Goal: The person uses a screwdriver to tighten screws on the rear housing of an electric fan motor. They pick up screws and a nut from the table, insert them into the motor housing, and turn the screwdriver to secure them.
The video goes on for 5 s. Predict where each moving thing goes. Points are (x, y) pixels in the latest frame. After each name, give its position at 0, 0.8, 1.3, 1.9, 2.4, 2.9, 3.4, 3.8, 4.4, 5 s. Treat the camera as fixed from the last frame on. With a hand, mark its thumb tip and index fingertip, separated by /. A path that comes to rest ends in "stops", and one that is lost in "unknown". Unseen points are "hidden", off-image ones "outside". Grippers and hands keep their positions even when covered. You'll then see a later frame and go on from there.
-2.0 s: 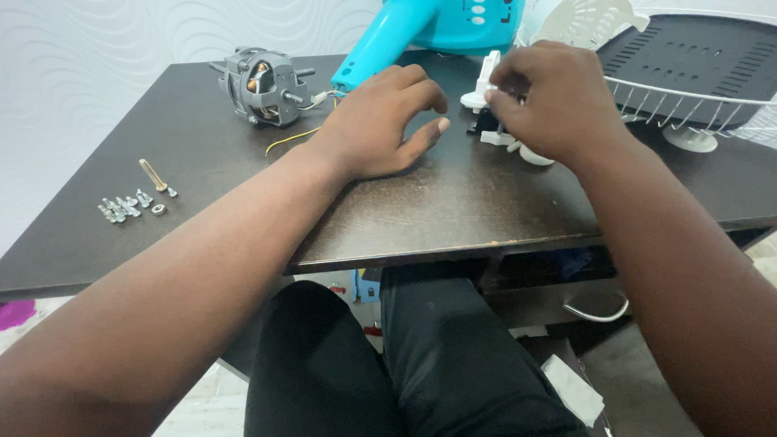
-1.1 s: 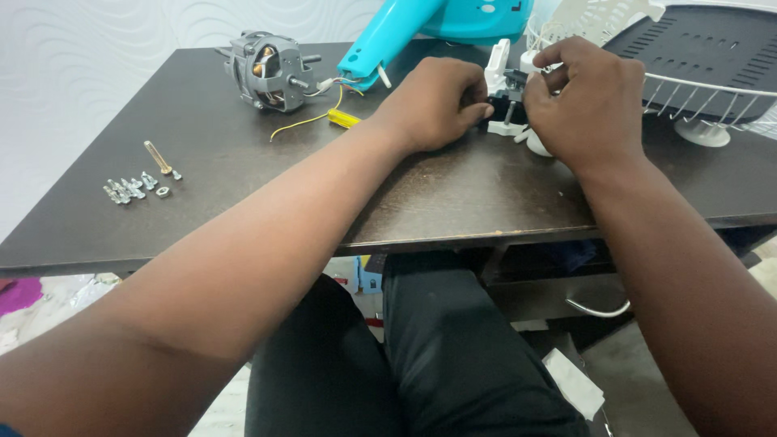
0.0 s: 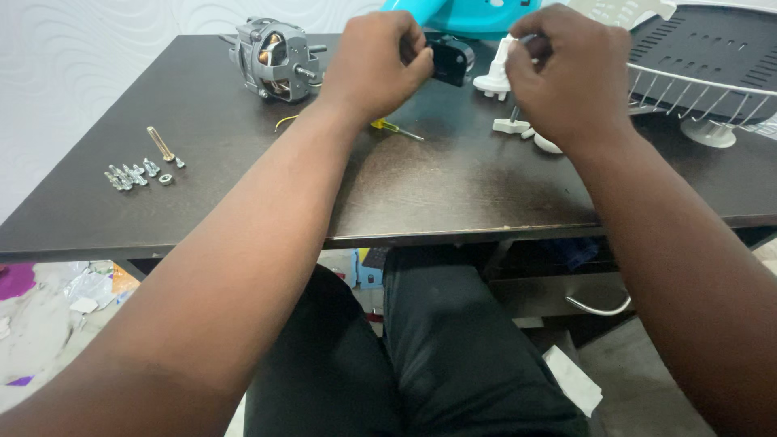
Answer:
black plastic gearbox housing: (447, 58) (359, 47) (342, 58) (323, 67) (323, 70) (316, 66) (312, 67) (310, 72) (316, 68) (324, 73)
left hand: (427, 58)/(413, 53) (347, 26)/(342, 21) outside outside/(233, 33) (267, 17)/(240, 39) (268, 11)/(230, 35) (269, 8)/(241, 39) (269, 11)/(244, 40) (274, 12)/(261, 40) (277, 6)/(253, 20)
right hand: (517, 50)/(521, 37) (351, 79)/(354, 28) (342, 91)/(350, 38) (332, 101)/(327, 42) (333, 103)/(329, 48) (329, 97)/(317, 39) (328, 87)/(319, 50) (328, 82)/(325, 56) (335, 73)/(340, 64) (336, 79)/(347, 62)

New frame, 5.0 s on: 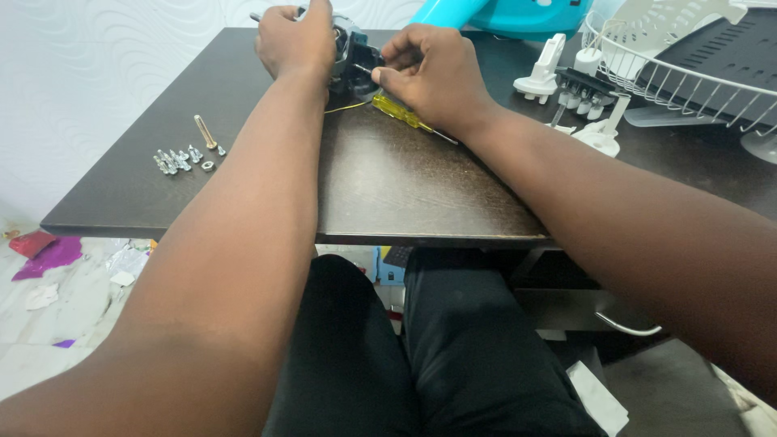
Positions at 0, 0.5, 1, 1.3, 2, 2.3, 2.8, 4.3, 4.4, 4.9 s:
grey metal fan motor: (336, 51) (336, 39) (334, 31) (336, 31) (342, 29) (340, 32) (333, 40) (325, 39) (327, 39) (331, 38)
black plastic gearbox housing: (363, 67) (372, 47) (373, 37) (374, 38) (374, 43) (375, 41) (366, 37) (356, 38) (359, 39) (363, 35)
left hand: outside/(296, 13) outside/(307, 7) outside/(310, 5) outside/(312, 4) outside outside outside/(319, 13) outside/(323, 5) outside/(326, 6) outside/(317, 18)
right hand: (375, 74)/(387, 57) (390, 54)/(394, 39) (394, 40)/(397, 31) (394, 40)/(395, 37) (393, 52)/(404, 29) (393, 44)/(405, 26) (378, 46)/(385, 33) (365, 60)/(370, 22) (365, 56)/(372, 21) (373, 54)/(377, 16)

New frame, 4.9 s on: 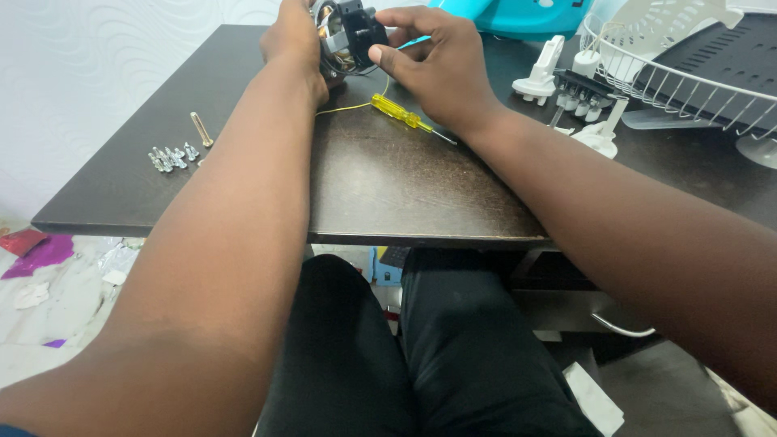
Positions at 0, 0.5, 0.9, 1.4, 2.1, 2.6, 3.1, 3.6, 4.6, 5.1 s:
black plastic gearbox housing: (364, 36) (358, 48) (351, 63) (353, 72) (356, 71) (352, 69) stops
left hand: outside/(318, 19) outside/(319, 18) (312, 2)/(319, 21) (316, 5)/(329, 20) (298, 4)/(308, 29) (289, 17)/(268, 39) (300, 91)/(289, 72) (148, 143)/(142, 141) (139, 174)/(139, 157) (139, 172)/(140, 164)
right hand: (374, 56)/(379, 18) (377, 52)/(372, 33) (366, 69)/(365, 51) (370, 77)/(371, 59) (369, 77)/(376, 61) (369, 84)/(387, 69) (361, 92)/(374, 81) (353, 101)/(366, 94) (354, 102)/(369, 99) (354, 102)/(369, 100)

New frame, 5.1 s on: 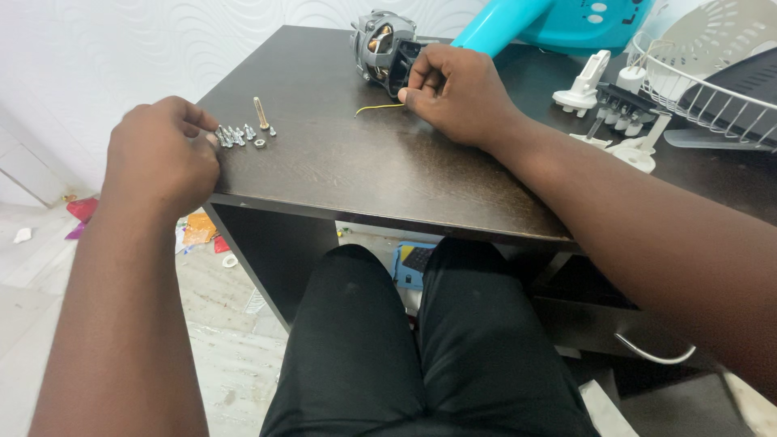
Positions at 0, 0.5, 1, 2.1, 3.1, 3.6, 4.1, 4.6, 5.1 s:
small silver screw: hidden hidden hidden hidden hidden (221, 139) (220, 137) (215, 121) (346, 50)
left hand: (209, 141)/(210, 134) (206, 141)/(209, 135) (206, 143)/(209, 134) (208, 139)/(209, 137) (208, 141)/(210, 136) (210, 140)/(209, 138) (210, 138)/(206, 139) (204, 120)/(196, 121) (335, 55)/(329, 55)
right hand: (404, 94)/(418, 93) (404, 94)/(420, 92) (404, 93)/(420, 90) (406, 93)/(422, 91) (406, 94)/(422, 93) (406, 93)/(422, 93) (408, 95)/(423, 93) (407, 94)/(421, 90) (406, 88)/(413, 71)

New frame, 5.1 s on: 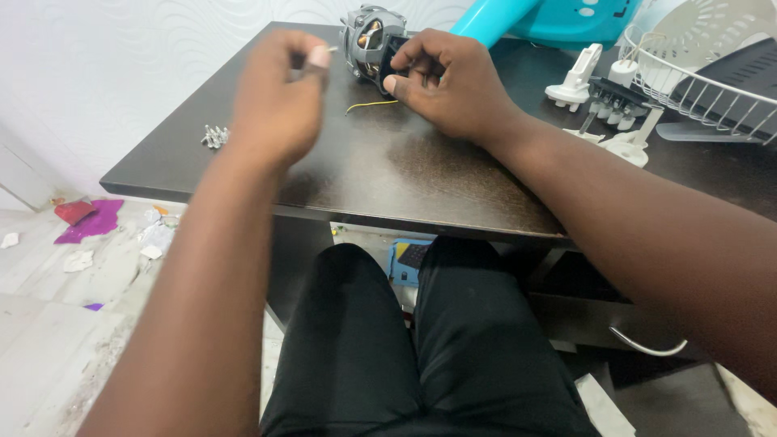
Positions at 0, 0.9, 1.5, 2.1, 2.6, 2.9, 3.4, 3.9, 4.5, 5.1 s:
small silver screw: (331, 50) (408, 49) (409, 48) (412, 45) (409, 32) (408, 34) (404, 39) (399, 44) (400, 39) (399, 35)
left hand: (320, 56)/(314, 56) (396, 49)/(373, 20) (406, 79)/(380, 22) (408, 78)/(369, 39) (410, 73)/(370, 43) (410, 74)/(373, 44) (412, 80)/(374, 39) (400, 79)/(371, 60) (401, 79)/(373, 63) (401, 71)/(373, 58)
right hand: (393, 87)/(399, 70) (414, 52)/(421, 50) (415, 51)/(422, 48) (420, 50)/(426, 47) (413, 32)/(421, 31) (412, 37)/(420, 36) (410, 43)/(413, 43) (404, 49)/(411, 48) (405, 44)/(408, 40) (403, 37)/(409, 36)

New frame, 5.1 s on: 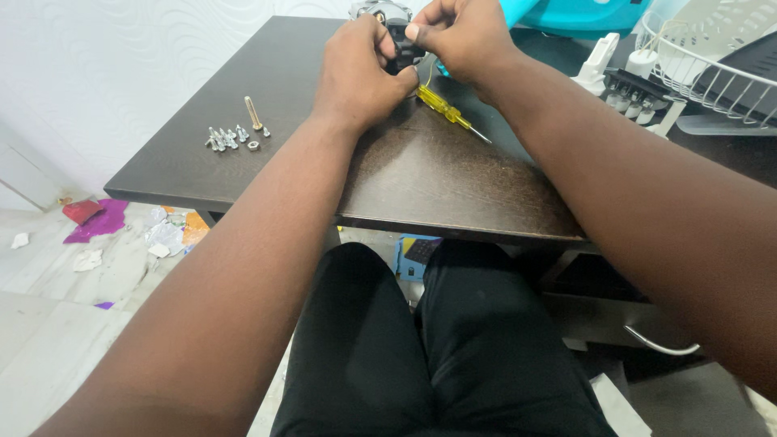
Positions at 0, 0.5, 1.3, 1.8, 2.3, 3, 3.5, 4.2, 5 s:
left hand: (408, 68)/(380, 55) (407, 67)/(379, 52) (406, 74)/(381, 39) (411, 77)/(384, 31) (407, 71)/(379, 37) (408, 68)/(377, 29) (411, 65)/(379, 31) (417, 66)/(376, 42) (414, 68)/(373, 42)
right hand: (410, 32)/(417, 31) (408, 33)/(420, 31) (410, 34)/(416, 34) (415, 35)/(417, 31) (409, 32)/(413, 29) (408, 29)/(416, 27) (410, 24)/(415, 31) (415, 24)/(425, 29) (440, 33)/(452, 36)

